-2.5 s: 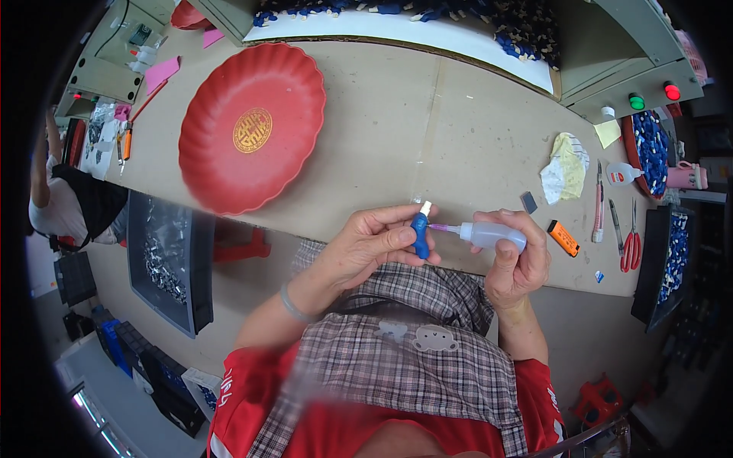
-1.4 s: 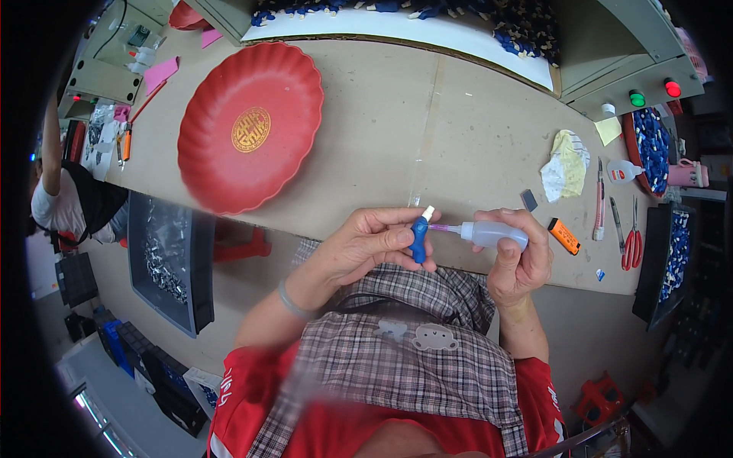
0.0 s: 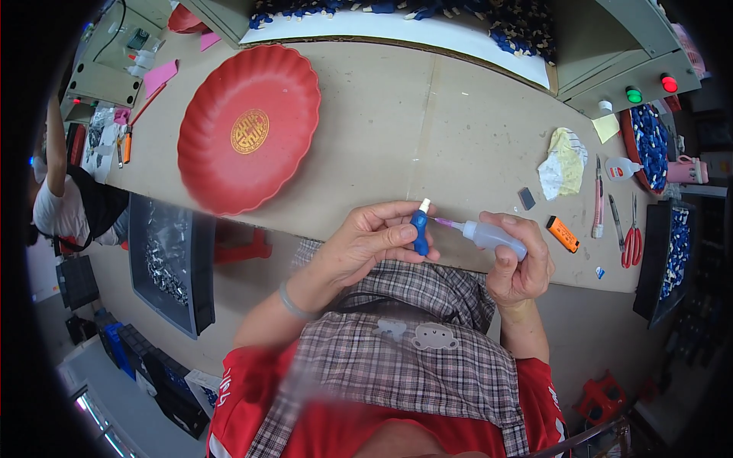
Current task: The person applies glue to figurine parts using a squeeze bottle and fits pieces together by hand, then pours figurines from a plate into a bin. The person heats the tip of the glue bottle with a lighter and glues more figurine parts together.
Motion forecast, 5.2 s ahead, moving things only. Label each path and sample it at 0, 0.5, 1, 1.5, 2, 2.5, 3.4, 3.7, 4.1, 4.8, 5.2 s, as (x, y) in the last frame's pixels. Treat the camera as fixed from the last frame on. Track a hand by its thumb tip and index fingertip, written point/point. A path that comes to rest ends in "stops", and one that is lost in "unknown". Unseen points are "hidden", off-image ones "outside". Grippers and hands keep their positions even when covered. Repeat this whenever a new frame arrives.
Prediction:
clear squeeze glue bottle with purple tip: (491, 237) (485, 244) (490, 240) (490, 239) (489, 237) (488, 239) (497, 162) (448, 93) (349, 22) (370, 16) (409, 49)
blue figurine body with cream neck: (420, 229) (421, 222) (421, 223) (422, 224) (422, 226) (422, 224) (406, 207) (403, 200) (411, 204) (415, 207) (398, 198)
right hand: (501, 249)/(507, 215) (483, 256)/(503, 223) (500, 251)/(504, 218) (500, 249)/(503, 217) (489, 249)/(506, 215) (482, 250)/(504, 219) (481, 170)/(495, 141) (423, 103)/(429, 91) (359, 26)/(344, 15) (365, 22)/(359, 14) (380, 62)/(386, 54)

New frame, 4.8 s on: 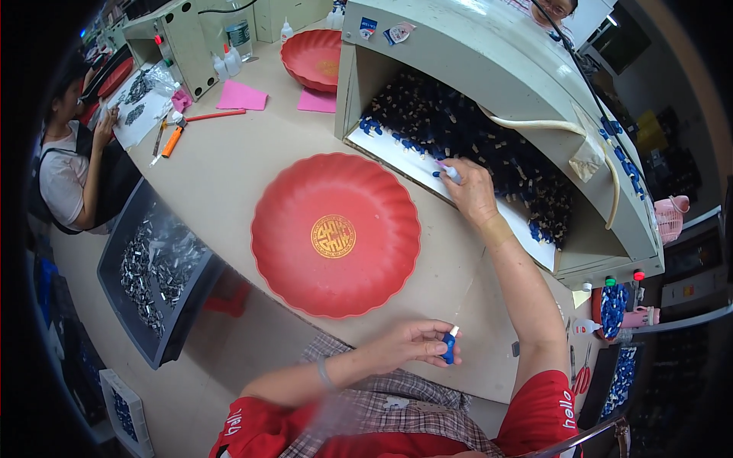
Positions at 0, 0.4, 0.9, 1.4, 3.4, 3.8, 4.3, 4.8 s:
clear squeeze glue bottle with purple tip: (452, 174) (479, 225) (489, 364) (479, 384) (469, 377) (467, 376) (463, 379) (449, 405)
blue figurine body with cream neck: (449, 346) (442, 339) (451, 347) (454, 355) (446, 353) (443, 354) (436, 353) (434, 366)
small blue figurine arm: hidden (456, 220) (462, 346) (461, 358) hidden hidden hidden hidden
left hand: (445, 345)/(460, 334) (438, 340)/(451, 328) (444, 343)/(455, 332) (448, 356)/(457, 340) (443, 353)/(451, 336) (442, 353)/(450, 335) (443, 354)/(447, 344) (432, 366)/(441, 354)
right hand: (447, 177)/(445, 167) (455, 226)/(460, 220) (464, 352)/(472, 347) (460, 365)/(470, 359) (454, 361)/(457, 361) (451, 358)/(455, 359) (441, 361)/(459, 364) (435, 380)/(448, 379)

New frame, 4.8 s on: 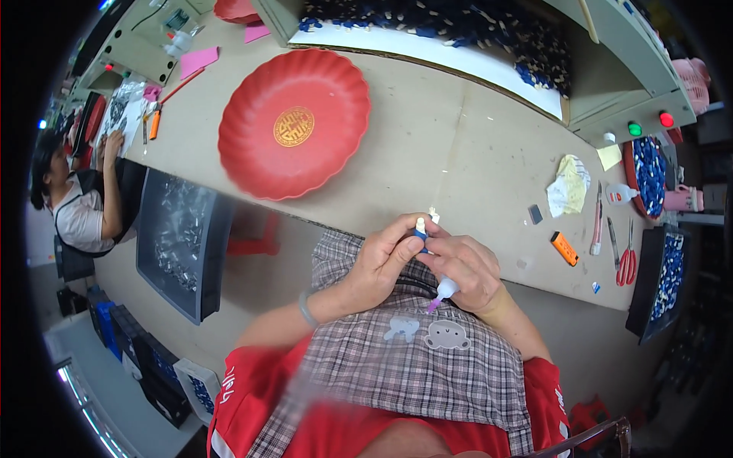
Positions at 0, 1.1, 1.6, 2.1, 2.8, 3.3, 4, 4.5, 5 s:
clear squeeze glue bottle with purple tip: (447, 287) (501, 262) (495, 240) (497, 225) (555, 261) (587, 279) (525, 224) (498, 220) (497, 219)
blue figurine body with cream neck: (419, 238) (416, 244) (407, 244) (288, 130) (295, 122) stops
orange lighter: (565, 248) (565, 248) (565, 248) (565, 248) (565, 248) (563, 256) (475, 217) (457, 222) (461, 225)
left hand: (420, 239)/(432, 224) (396, 215)/(433, 223) (393, 228)/(419, 231) (299, 134)/(298, 108) (536, 208)/(550, 201) (550, 253)/(569, 248) (487, 226)/(480, 231) (479, 228)/(458, 237) (482, 230)/(459, 240)
right hand: (427, 257)/(437, 253) (458, 252)/(487, 233) (464, 238)/(478, 214) (493, 226)/(492, 206) (563, 261)/(561, 247) (595, 282)/(594, 271) (549, 217)/(530, 204) (522, 210)/(502, 200) (519, 211)/(500, 200)

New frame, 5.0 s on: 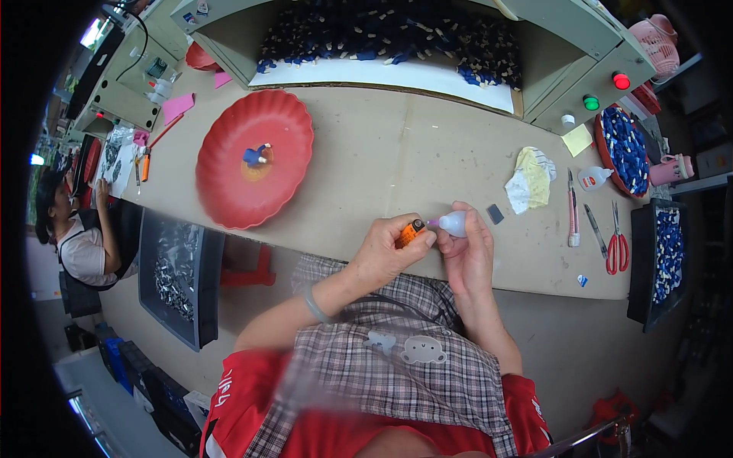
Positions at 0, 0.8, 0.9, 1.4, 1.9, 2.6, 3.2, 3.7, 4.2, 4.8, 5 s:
clear squeeze glue bottle with purple tip: (454, 223) hidden hidden hidden hidden (456, 224) (456, 224) (455, 224) (499, 230) (544, 237) (564, 256)
orange lighter: (410, 232) (409, 232) (409, 232) (408, 232) (408, 231) (408, 231) (408, 231) (409, 232) (409, 232) (459, 207) (522, 236)

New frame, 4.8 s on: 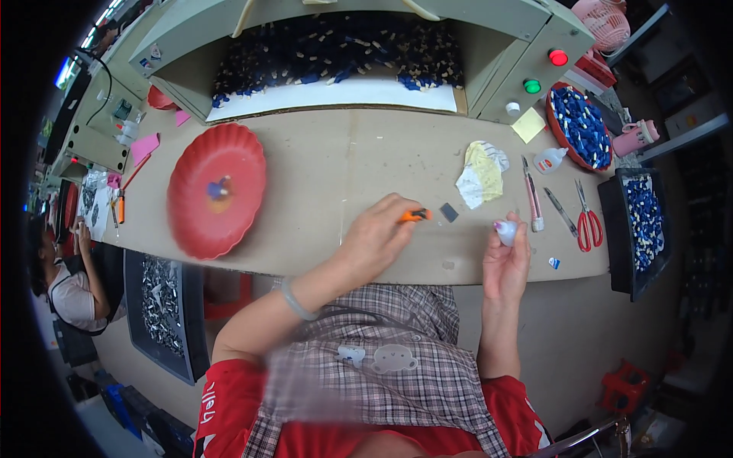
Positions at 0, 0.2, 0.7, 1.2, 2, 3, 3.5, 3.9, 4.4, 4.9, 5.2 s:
clear squeeze glue bottle with purple tip: (506, 231) (531, 247) (477, 236) (451, 227) (449, 224) (429, 248) stops
orange lighter: (413, 215) (484, 234) (487, 197) stops
blue figurine body with cream neck: hidden hidden hidden hidden (376, 228) (360, 258) stops
left hand: (418, 227)/(423, 216) (470, 235)/(481, 223) (391, 107)/(401, 96) (388, 59)/(395, 50) (371, 224)/(377, 210) (351, 255)/(373, 238) (352, 254)/(376, 242) stops
right hand: (527, 227)/(513, 216) (546, 242)/(533, 229) (501, 225)/(484, 216) (472, 214)/(456, 209) (467, 213)/(456, 204) (445, 245)/(441, 222) (440, 247)/(438, 225) stops

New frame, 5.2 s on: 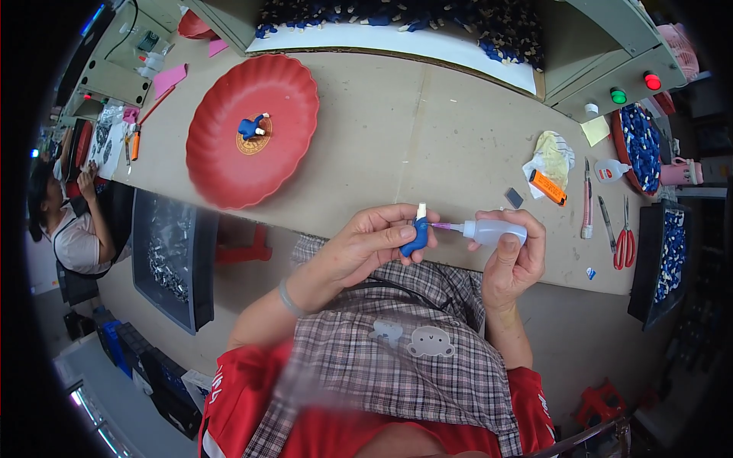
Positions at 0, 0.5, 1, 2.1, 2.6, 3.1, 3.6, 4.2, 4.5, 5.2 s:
clear squeeze glue bottle with purple tip: (494, 231) (492, 236) (487, 240) (487, 236) (488, 233) (494, 206) (498, 184) (509, 66) (506, 66) (503, 97)
blue figurine body with cream neck: (418, 231) (415, 234) (414, 230) (416, 228) (417, 227) (409, 216) (400, 206) stops
right hand: (510, 233)/(507, 210) (506, 242)/(510, 217) (497, 248)/(503, 221) (498, 240)/(503, 217) (497, 240)/(503, 215) unknown

